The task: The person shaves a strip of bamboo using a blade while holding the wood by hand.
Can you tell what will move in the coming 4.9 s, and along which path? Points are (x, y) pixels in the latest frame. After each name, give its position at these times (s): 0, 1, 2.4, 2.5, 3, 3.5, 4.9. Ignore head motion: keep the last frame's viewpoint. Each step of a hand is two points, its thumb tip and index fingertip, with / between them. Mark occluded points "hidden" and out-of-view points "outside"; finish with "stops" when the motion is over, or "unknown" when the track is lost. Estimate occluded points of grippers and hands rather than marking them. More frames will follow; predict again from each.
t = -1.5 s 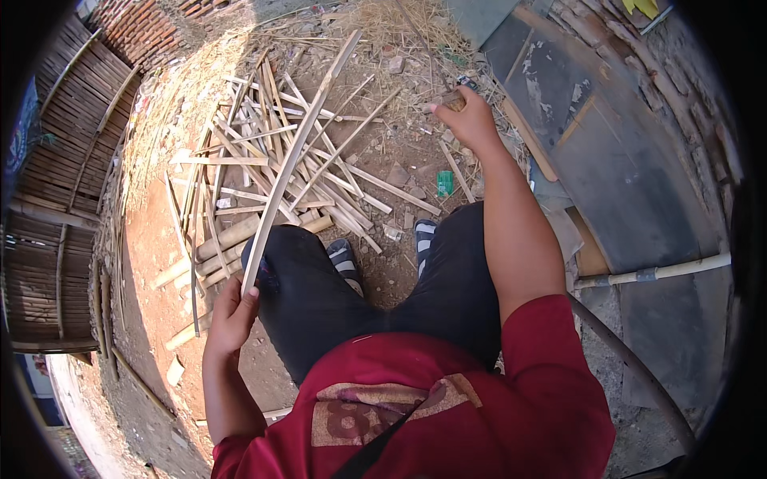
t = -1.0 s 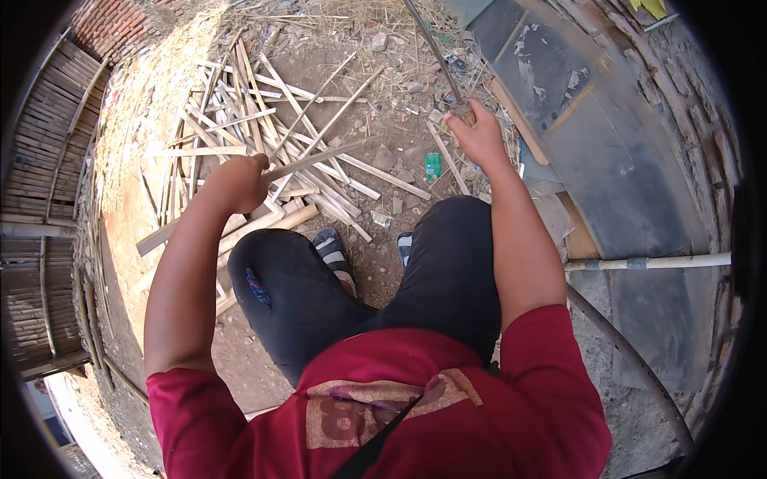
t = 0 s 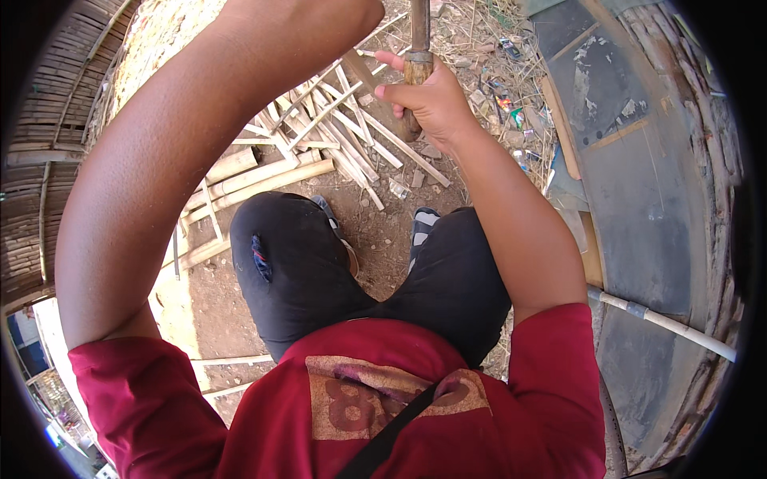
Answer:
long bamboo strip: (362, 72) (480, 1) (296, 127) (306, 121) (303, 130) (269, 131) (275, 124)
machete with wooden handle: (419, 30) outside (331, 92) (339, 87) (401, 98) (387, 115) (394, 134)
left hand: (332, 24)/(322, 29) (320, 311)/(318, 314) (114, 99)/(173, 24) (105, 92)/(208, 23) (163, 37)/(189, 45) (147, 76)/(163, 89) (143, 85)/(148, 98)
right hand: (378, 90)/(380, 59) (462, 19)/(462, 18) (340, 159)/(343, 117) (336, 156)/(338, 112) (396, 147)/(417, 136) (382, 163)/(393, 161) (379, 182)/(391, 176)

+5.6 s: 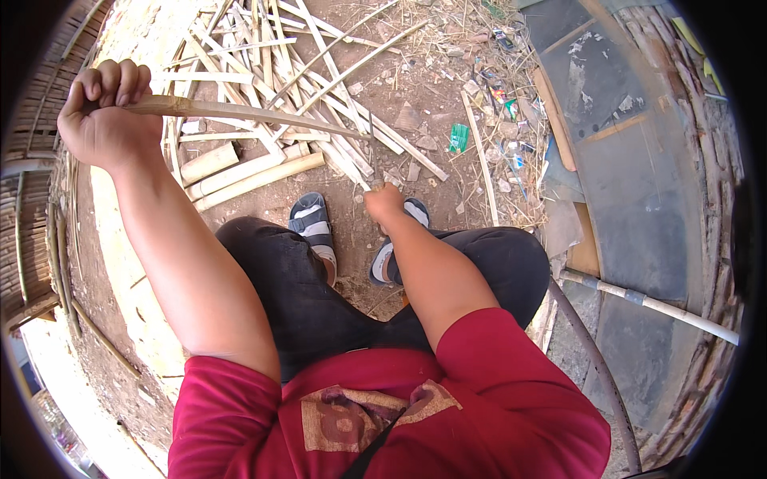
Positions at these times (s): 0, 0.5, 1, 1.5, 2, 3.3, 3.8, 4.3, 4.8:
long bamboo strip: (246, 113) (244, 114) (253, 110) (259, 108) (254, 110) (247, 111) (246, 129) (277, 226) (399, 121)
machete with wooden handle: (372, 150) (370, 127) (372, 118) (364, 138) (380, 144) (378, 129) (381, 100) (479, 78) (547, 98)
left hand: (86, 79)/(93, 94) (87, 84)/(94, 97) (88, 81)/(102, 95) (92, 75)/(106, 89) (96, 77)/(104, 93) (93, 75)/(100, 84) (39, 139)/(53, 152) unknown
right hand: (367, 192)/(379, 185) (360, 178)/(371, 170) (362, 177)/(377, 165) (367, 190)/(377, 181) (372, 184)/(382, 178) (366, 181)/(377, 174) (354, 136)/(354, 146) (414, 78)/(410, 85) (479, 70)/(478, 80)

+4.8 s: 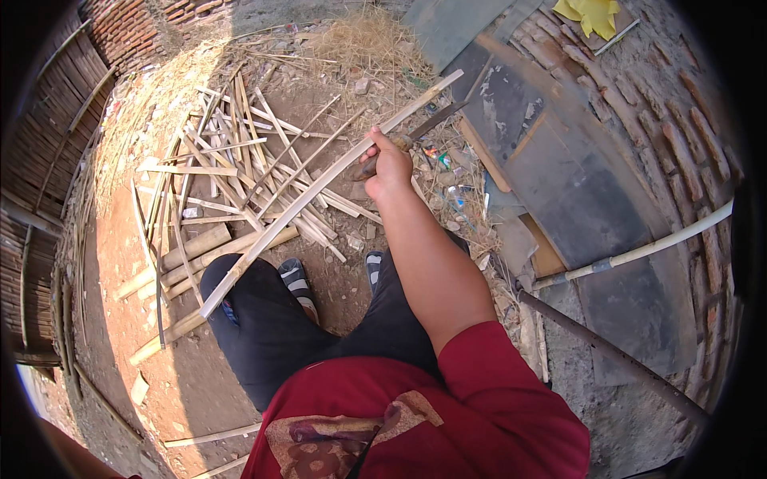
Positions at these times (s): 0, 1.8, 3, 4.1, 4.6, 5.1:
long bamboo strip: (330, 175) (333, 165) (273, 204) (281, 224) (281, 201) (262, 204)
machete with wooden handle: (422, 129) (406, 121) (261, 223) (323, 142) (393, 93) (272, 193)
right hand: (371, 129)/(373, 135) (348, 132)/(351, 139) (324, 222)/(327, 203) (374, 181)/(368, 165) (400, 144)/(410, 133) (343, 195)/(339, 171)

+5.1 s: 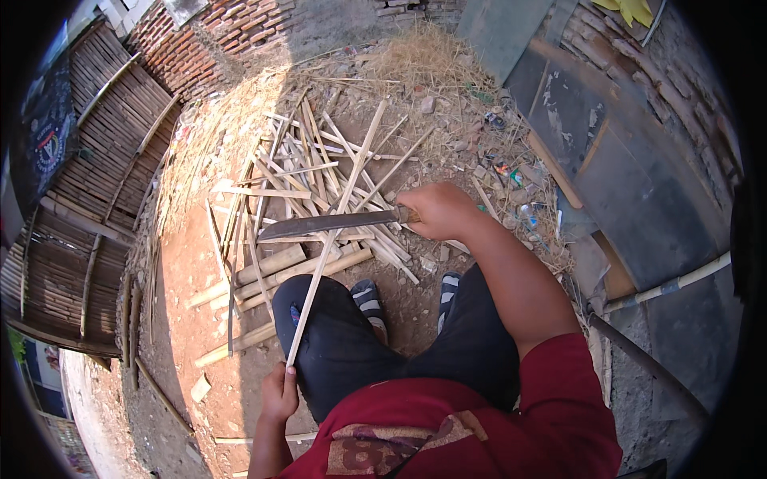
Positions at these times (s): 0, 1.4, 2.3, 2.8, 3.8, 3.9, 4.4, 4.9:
long bamboo strip: (334, 229) (338, 232) (352, 244) (349, 240) (345, 241) stops
machete with wooden handle: (342, 220) (410, 125) (382, 182) (416, 114) (365, 181) (385, 152) (372, 180) (371, 177)
right hand: (411, 221)/(407, 197) (433, 177)/(440, 164) (437, 202)/(436, 191) (446, 170)/(458, 152) (425, 202)/(424, 184) (430, 192)/(432, 175) (425, 203)/(422, 192) (429, 195)/(429, 186)

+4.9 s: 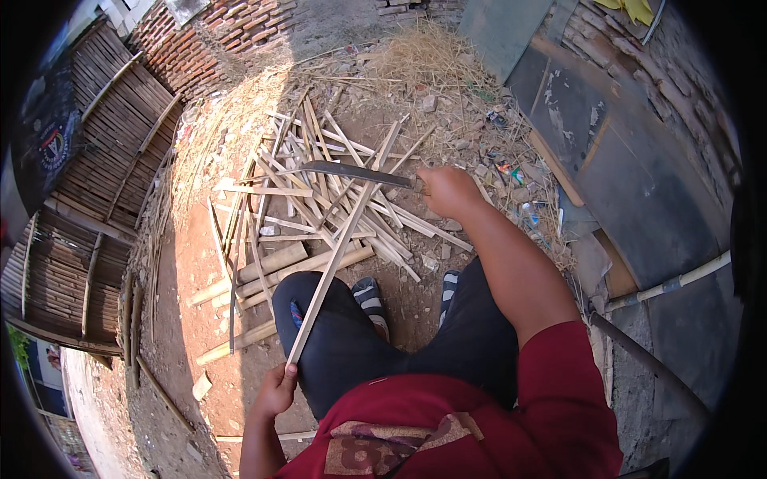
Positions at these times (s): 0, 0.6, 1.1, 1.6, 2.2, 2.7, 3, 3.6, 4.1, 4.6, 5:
machete with wooden handle: (369, 175) (346, 209) (370, 169) (363, 174) (345, 247) (342, 257) (393, 135) (353, 186) (344, 223) (336, 251) (347, 201)
right hand: (427, 192)/(428, 183) (414, 207)/(407, 197) (433, 195)/(430, 177) (428, 198)/(420, 181) (412, 230)/(403, 218) (407, 238)/(395, 225) (440, 177)/(437, 163) (414, 202)/(413, 187) (409, 219)/(404, 207) (400, 232)/(391, 221) (419, 201)/(418, 188)

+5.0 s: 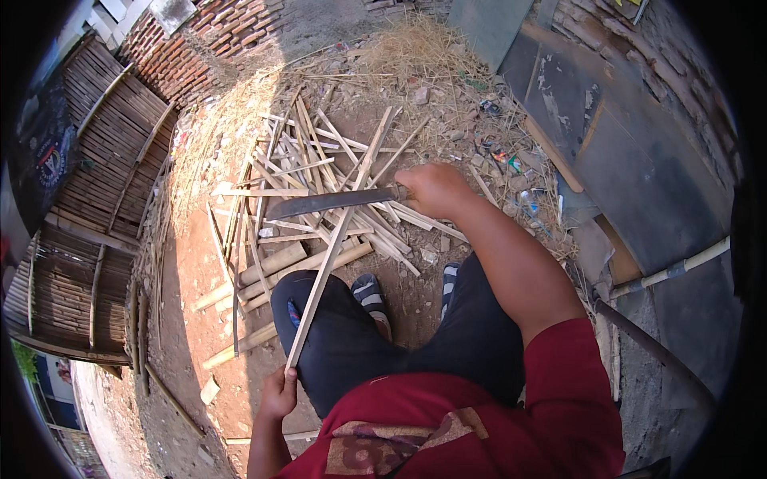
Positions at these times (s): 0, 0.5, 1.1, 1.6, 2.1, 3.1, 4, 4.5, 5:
long bamboo strip: (337, 236) (336, 235) (340, 235) (337, 245) (253, 214) (339, 194) (349, 180) (339, 203) (333, 232)
machete with wooden handle: (342, 199) (347, 205) (377, 147) (388, 122) (421, 96) (328, 245) (349, 145) (380, 121) (405, 103)
left hand: (292, 370)/(295, 378) (293, 367)/(296, 376) (293, 368)/(297, 381) (296, 369)/(295, 380) (249, 376)/(256, 388) (300, 339)/(301, 355) (303, 320)/(296, 333) (283, 345)/(278, 350) (277, 357)/(271, 364)
right hand: (414, 196)/(413, 183) (425, 192)/(411, 172) (435, 176)/(431, 161) (430, 171)/(427, 157) (450, 150)/(456, 135) (397, 217)/(392, 201) (414, 182)/(406, 156) (434, 168)/(430, 144) (443, 157)/(446, 140)

